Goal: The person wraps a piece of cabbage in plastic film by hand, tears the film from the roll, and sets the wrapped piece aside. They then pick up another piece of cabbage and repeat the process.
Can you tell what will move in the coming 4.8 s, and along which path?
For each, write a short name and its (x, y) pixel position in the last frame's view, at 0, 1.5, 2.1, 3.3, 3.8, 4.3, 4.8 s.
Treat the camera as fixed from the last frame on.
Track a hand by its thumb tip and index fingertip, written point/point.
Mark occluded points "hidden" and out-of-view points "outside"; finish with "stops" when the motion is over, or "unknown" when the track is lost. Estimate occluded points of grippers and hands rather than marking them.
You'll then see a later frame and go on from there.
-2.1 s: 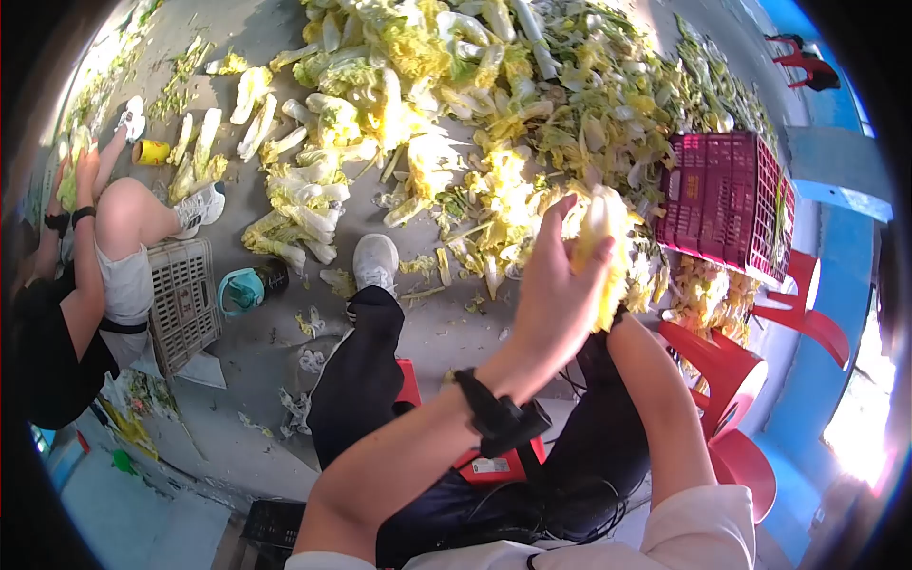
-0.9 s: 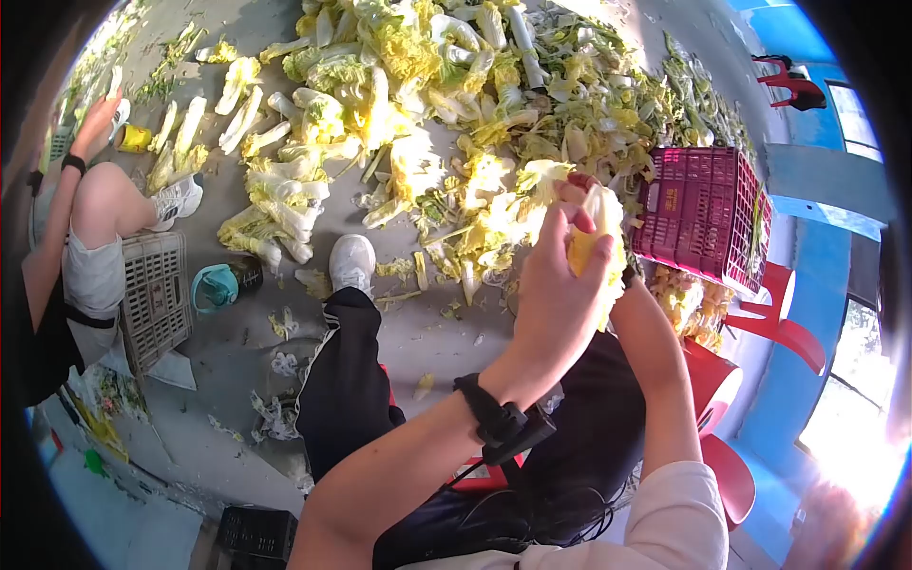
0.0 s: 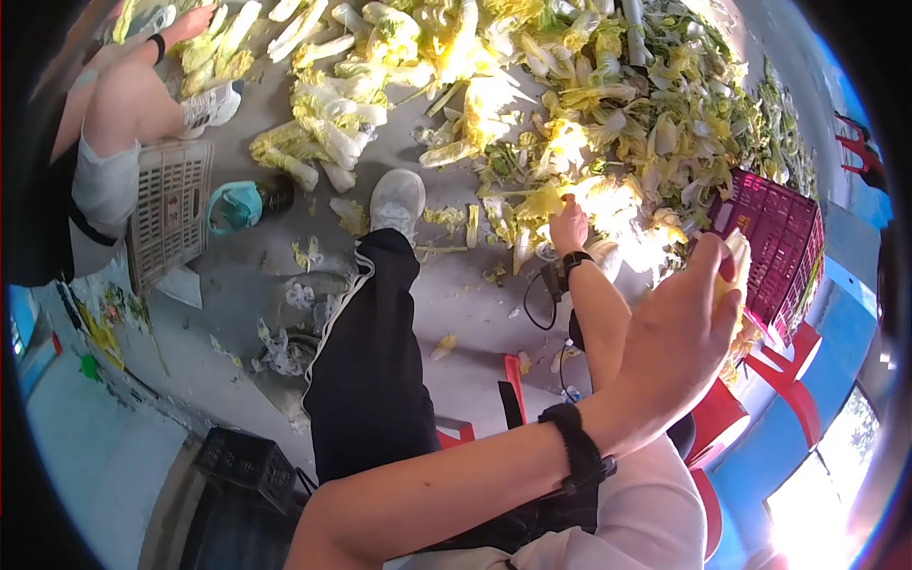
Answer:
pale yellow cabbage piece: (732, 278) (718, 292) (690, 274) (760, 506) hidden hidden hidden
yellow roll of plastic film: hidden (693, 371) (693, 371) (740, 544) outside hidden hidden
left hand: (732, 293)/(717, 270) (734, 293)/(726, 274) (707, 266)/(696, 237) (746, 511)/(742, 515) unknown
right hand: (552, 217)/(564, 197) (716, 287)/(731, 284) (759, 311)/(758, 301) (751, 499)/(738, 500) unknown

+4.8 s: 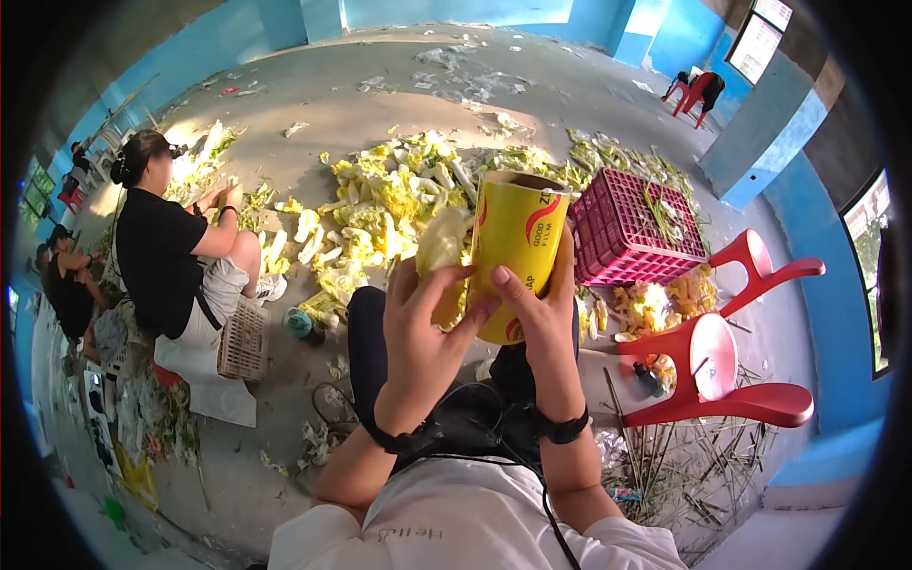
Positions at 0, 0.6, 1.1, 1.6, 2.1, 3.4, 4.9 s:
pale yellow cabbage piece: (443, 259) (419, 247) (471, 269) (486, 260) (460, 265) (460, 272) (470, 263)
yellow roll of plastic film: (516, 256) (467, 241) (500, 255) (518, 262) (488, 261) (472, 255) (481, 253)
left hand: (488, 302)/(465, 270) (440, 269)/(430, 270) (477, 264)/(474, 272) (501, 261)/(498, 265) (470, 262)/(469, 265) (465, 273)/(462, 269) (474, 289)/(471, 265)
right hand: (496, 267)/(546, 213) (457, 238)/(480, 202) (493, 247)/(504, 245) (507, 254)/(522, 250) (475, 256)/(496, 248) (465, 264)/(462, 266) (467, 269)/(476, 266)

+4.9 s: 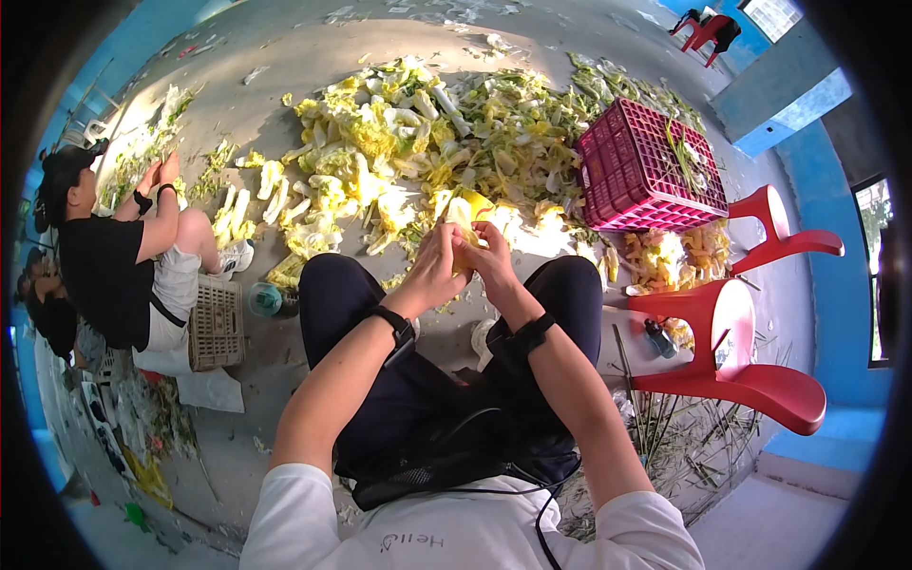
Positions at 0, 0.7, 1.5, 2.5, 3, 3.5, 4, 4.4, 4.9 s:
pale yellow cabbage piece: (459, 228) (466, 236) (473, 258) (488, 250) (482, 251) (462, 244) (463, 239) (473, 234) (465, 242)
yellow roll of plastic film: (475, 211) (445, 267) (456, 286) (475, 281) (469, 293) (466, 277) (463, 260) (476, 283) (471, 295)
left hand: (467, 263)/(461, 233) (442, 236)/(443, 201) (440, 248)/(441, 238) (452, 251)/(452, 225) (434, 241)/(439, 233) (431, 239)/(429, 239) (440, 240)/(445, 229) (453, 256)/(441, 244) (436, 246)/(431, 239)
right hand: (455, 236)/(468, 229) (468, 238)/(472, 222) (474, 254)/(472, 234) (495, 246)/(488, 225) (489, 245)/(480, 225) (470, 258)/(469, 236) (478, 250)/(478, 227) (481, 243)/(486, 221) (475, 252)/(478, 230)

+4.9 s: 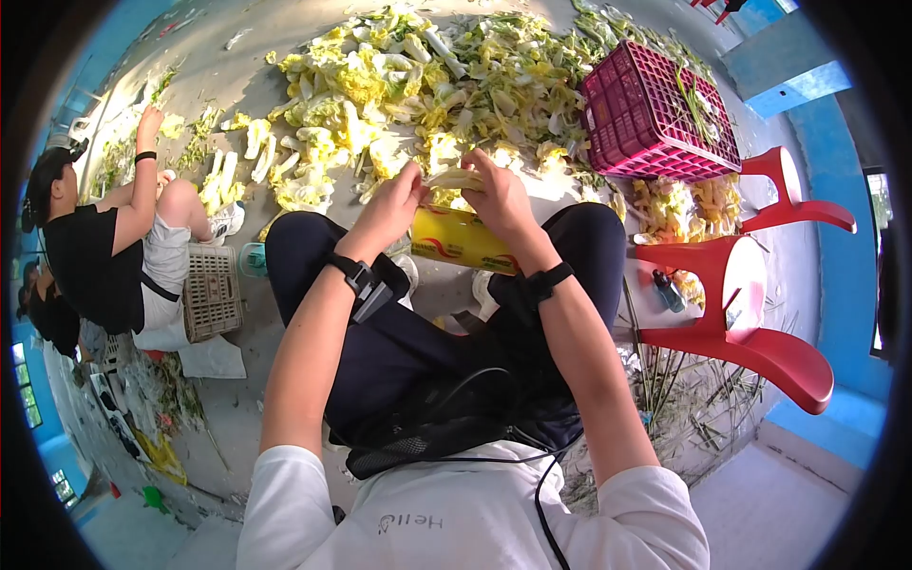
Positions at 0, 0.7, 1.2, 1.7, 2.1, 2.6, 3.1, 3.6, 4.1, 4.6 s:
pale yellow cabbage piece: (456, 181) (458, 170) (458, 174) (443, 181) (436, 184) (428, 185) (434, 185) (440, 186) (440, 178) (440, 174)
yellow roll of plastic film: (465, 239) (453, 194) (452, 229) (451, 237) (449, 235) (440, 227) (436, 220) (449, 207) (456, 216) (446, 236)
left hand: (424, 187)/(419, 179) (434, 181)/(438, 184) (440, 196)/(438, 188) (424, 188)/(439, 188) (423, 186)/(439, 183) (432, 173)/(443, 181) (433, 195)/(435, 178) (435, 194)/(439, 170) (418, 185)/(429, 161) (418, 179)/(416, 181)
right hand: (468, 192)/(470, 167) (467, 183)/(470, 157) (464, 187)/(466, 158) (445, 197)/(439, 160) (446, 202)/(432, 170) (453, 196)/(426, 158) (451, 199)/(440, 168) (460, 187)/(445, 167) (474, 187)/(452, 163) (469, 185)/(455, 162)

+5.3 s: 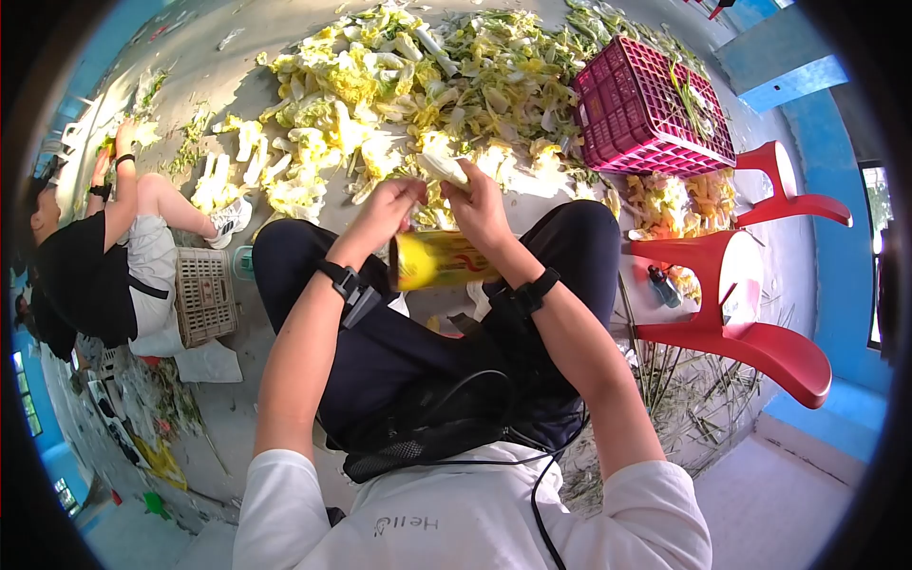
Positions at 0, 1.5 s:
pale yellow cabbage piece: (446, 171) (419, 180)
yellow roll of plastic film: (445, 259) (430, 225)
left hand: (419, 184)/(427, 200) (430, 187)/(425, 173)
right hand: (446, 190)/(447, 168) (425, 206)/(435, 164)

